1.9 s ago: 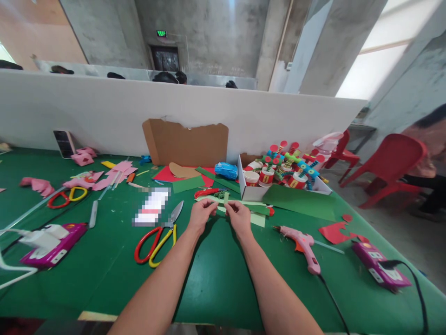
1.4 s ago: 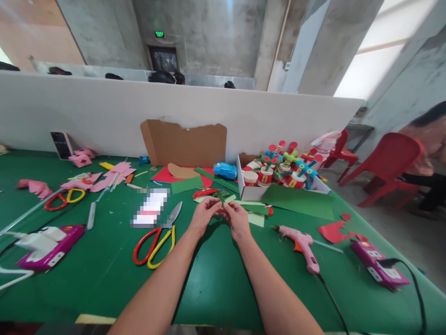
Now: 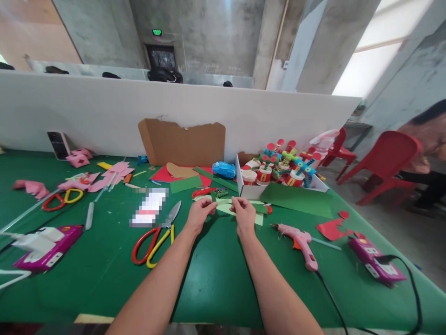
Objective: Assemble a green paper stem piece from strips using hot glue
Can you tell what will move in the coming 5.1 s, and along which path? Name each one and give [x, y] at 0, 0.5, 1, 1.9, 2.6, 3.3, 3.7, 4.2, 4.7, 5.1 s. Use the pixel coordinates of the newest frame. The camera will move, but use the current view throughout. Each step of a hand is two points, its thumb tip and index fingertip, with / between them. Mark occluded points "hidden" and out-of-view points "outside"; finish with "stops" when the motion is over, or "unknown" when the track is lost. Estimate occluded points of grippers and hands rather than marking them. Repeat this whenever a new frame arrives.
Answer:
right hand: [231, 195]/[232, 200] [218, 203]/[221, 207] [219, 205]/[222, 207] [218, 202]/[221, 203] [223, 201]/[223, 202] [221, 200]/[221, 204] [222, 200]/[222, 204] [220, 203]/[221, 205] stops

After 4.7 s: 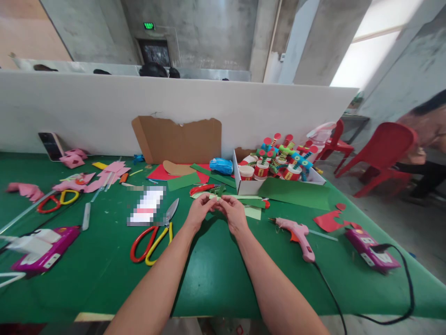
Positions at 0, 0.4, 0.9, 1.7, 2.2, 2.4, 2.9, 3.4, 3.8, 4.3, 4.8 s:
right hand: [217, 198]/[221, 197] [215, 200]/[219, 200] [215, 199]/[219, 201] [215, 199]/[216, 198] [214, 201]/[217, 198] [216, 199]/[219, 199] [216, 198]/[216, 197] [215, 200]/[215, 200] [213, 200]/[216, 205] [216, 198]/[218, 199] [215, 199]/[218, 198]

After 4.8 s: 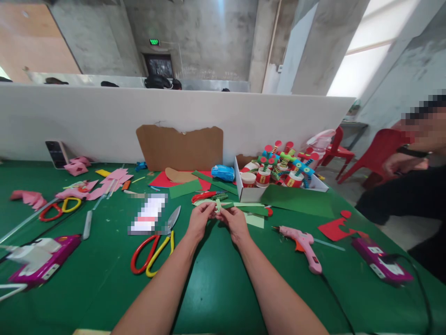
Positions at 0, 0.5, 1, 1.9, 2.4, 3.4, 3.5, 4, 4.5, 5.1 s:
left hand: [218, 203]/[217, 205] [219, 205]/[215, 207] [222, 208]/[219, 207] [223, 209]/[219, 211] [225, 211]/[223, 209] [222, 209]/[220, 208] [221, 209]/[219, 208] [221, 208]/[218, 211] [217, 204]/[215, 204] [218, 205]/[212, 210]

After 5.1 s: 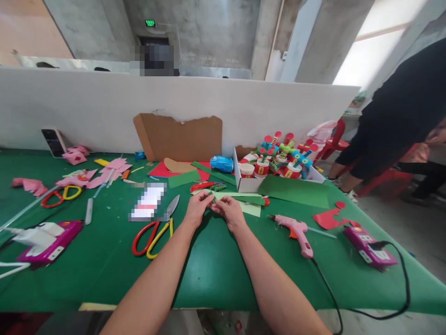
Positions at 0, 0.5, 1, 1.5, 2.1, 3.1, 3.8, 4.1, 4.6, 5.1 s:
right hand: [213, 199]/[220, 200] [213, 200]/[219, 200] [214, 199]/[219, 199] [216, 197]/[220, 196] [215, 197]/[219, 197] [220, 193]/[222, 196] stops

